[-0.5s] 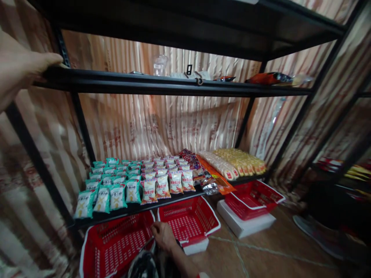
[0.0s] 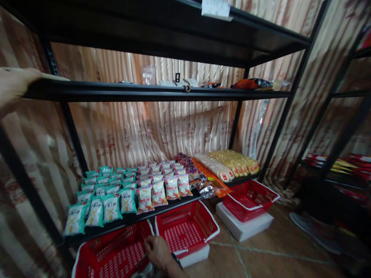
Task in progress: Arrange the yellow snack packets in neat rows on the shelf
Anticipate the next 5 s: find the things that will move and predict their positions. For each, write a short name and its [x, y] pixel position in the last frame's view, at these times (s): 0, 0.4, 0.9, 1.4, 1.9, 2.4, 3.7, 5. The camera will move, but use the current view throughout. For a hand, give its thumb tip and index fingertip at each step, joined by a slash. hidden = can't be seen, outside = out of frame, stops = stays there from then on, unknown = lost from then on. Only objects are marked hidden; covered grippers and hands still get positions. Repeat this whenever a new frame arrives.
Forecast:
smartphone in a pale case: hidden hidden [156, 232] [172, 243] [169, 253] [154, 267] [145, 238] [134, 238]
right hand: [149, 246]/[143, 251] [136, 233]/[133, 235] [188, 202]/[160, 191] unknown

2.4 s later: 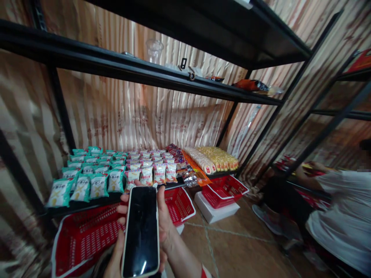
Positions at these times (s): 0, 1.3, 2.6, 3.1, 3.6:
smartphone in a pale case: [141, 231] [134, 209] [124, 208] [128, 204] [133, 203]
left hand: [131, 229]/[156, 236] [126, 211]/[143, 204] [110, 215]/[125, 203] [114, 209]/[137, 201] [118, 207]/[141, 201]
right hand: [164, 186]/[131, 193] [156, 197]/[148, 206] [143, 205]/[141, 217] [160, 201]/[148, 194] unknown

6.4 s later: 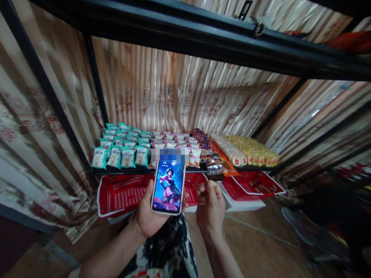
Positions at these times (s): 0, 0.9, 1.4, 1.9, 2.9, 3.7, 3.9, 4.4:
smartphone in a pale case: [169, 181] [162, 184] [154, 184] [157, 182] stops
left hand: [154, 179]/[180, 184] [146, 183]/[172, 186] [137, 184]/[163, 185] [142, 181]/[165, 182] [145, 181]/[163, 179] stops
right hand: [209, 182]/[208, 189] [203, 185]/[195, 187] [188, 184]/[188, 187] [196, 200]/[175, 188] [181, 207]/[162, 190] [177, 207]/[159, 192] [176, 207]/[159, 192] [173, 191]/[161, 173]

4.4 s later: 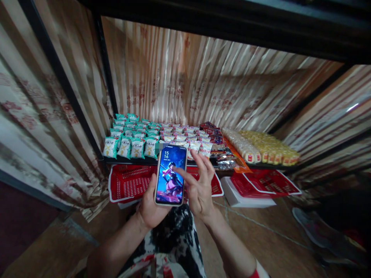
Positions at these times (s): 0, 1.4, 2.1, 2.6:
smartphone in a pale case: [171, 175] [167, 169] stops
left hand: [156, 173]/[175, 171] [152, 167]/[175, 165] stops
right hand: [191, 186]/[176, 166] [211, 198]/[194, 174] [210, 200]/[190, 177] [209, 199]/[190, 177]

